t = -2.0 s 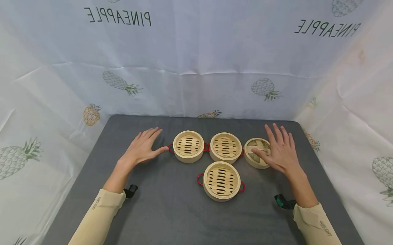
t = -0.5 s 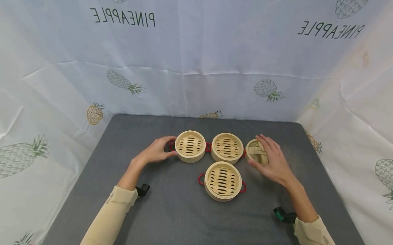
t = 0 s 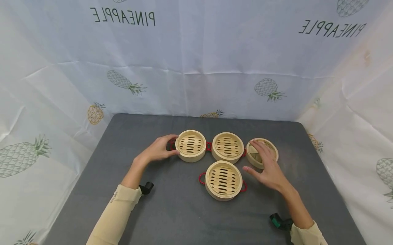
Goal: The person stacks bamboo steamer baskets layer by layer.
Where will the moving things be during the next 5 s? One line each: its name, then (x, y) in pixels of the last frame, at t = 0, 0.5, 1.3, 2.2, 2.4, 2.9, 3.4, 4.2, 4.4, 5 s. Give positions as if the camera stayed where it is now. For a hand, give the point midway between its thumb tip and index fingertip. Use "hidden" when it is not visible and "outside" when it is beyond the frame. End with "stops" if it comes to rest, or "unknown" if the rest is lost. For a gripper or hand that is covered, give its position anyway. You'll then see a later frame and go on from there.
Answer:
right hand: (248, 157) (244, 164) (237, 172) (235, 175) (234, 175) (232, 178) (229, 182) (227, 182) (228, 181) (228, 178)

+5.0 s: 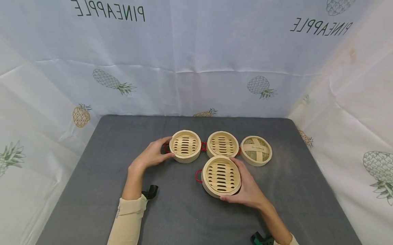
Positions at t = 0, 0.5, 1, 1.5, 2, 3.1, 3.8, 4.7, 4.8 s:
bamboo steamer basket with red handles: (221, 176) (221, 171) (217, 164) (216, 158) (214, 155) (210, 146) (205, 143) (200, 141) (199, 141)
right hand: (225, 178) (224, 173) (221, 166) (219, 160) (218, 157) (213, 147) (208, 143) (203, 141) (202, 141)

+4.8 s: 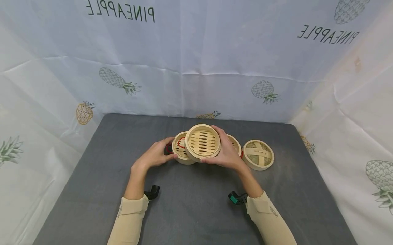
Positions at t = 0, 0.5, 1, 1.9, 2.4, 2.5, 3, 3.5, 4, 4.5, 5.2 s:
bamboo steamer basket with red handles: (203, 142) (199, 142) (197, 143) (192, 141) (191, 141) stops
right hand: (206, 142) (201, 142) (200, 142) (195, 140) (194, 140) (194, 140) (192, 139) (190, 139) (190, 139) (192, 139) (206, 140)

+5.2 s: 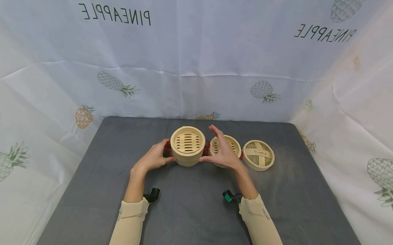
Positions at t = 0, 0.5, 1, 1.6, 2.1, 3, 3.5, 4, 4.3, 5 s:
bamboo steamer basket with red handles: (226, 149) (226, 149) (226, 149) (226, 149) (225, 149) (227, 149) (229, 148) (232, 147) (234, 146) (236, 142)
right hand: (205, 141) (220, 142) (230, 142) (228, 149) (226, 150) (227, 149) (229, 148) (233, 147) (235, 146) (237, 143)

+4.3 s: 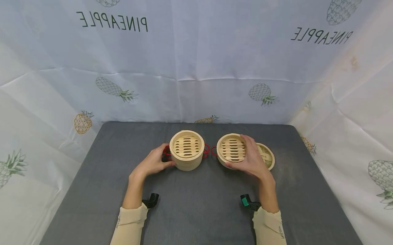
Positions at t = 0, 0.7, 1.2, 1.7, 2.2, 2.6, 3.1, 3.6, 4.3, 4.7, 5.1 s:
bamboo steamer basket with red handles: (232, 150) (234, 146) (233, 144) (229, 141) (225, 139) (221, 138) (218, 138) (215, 137) (209, 136) (207, 137) (202, 138)
right hand: (234, 150) (237, 146) (236, 143) (232, 141) (226, 139) (223, 137) (220, 137) (216, 137) (211, 136) (208, 136) (203, 138)

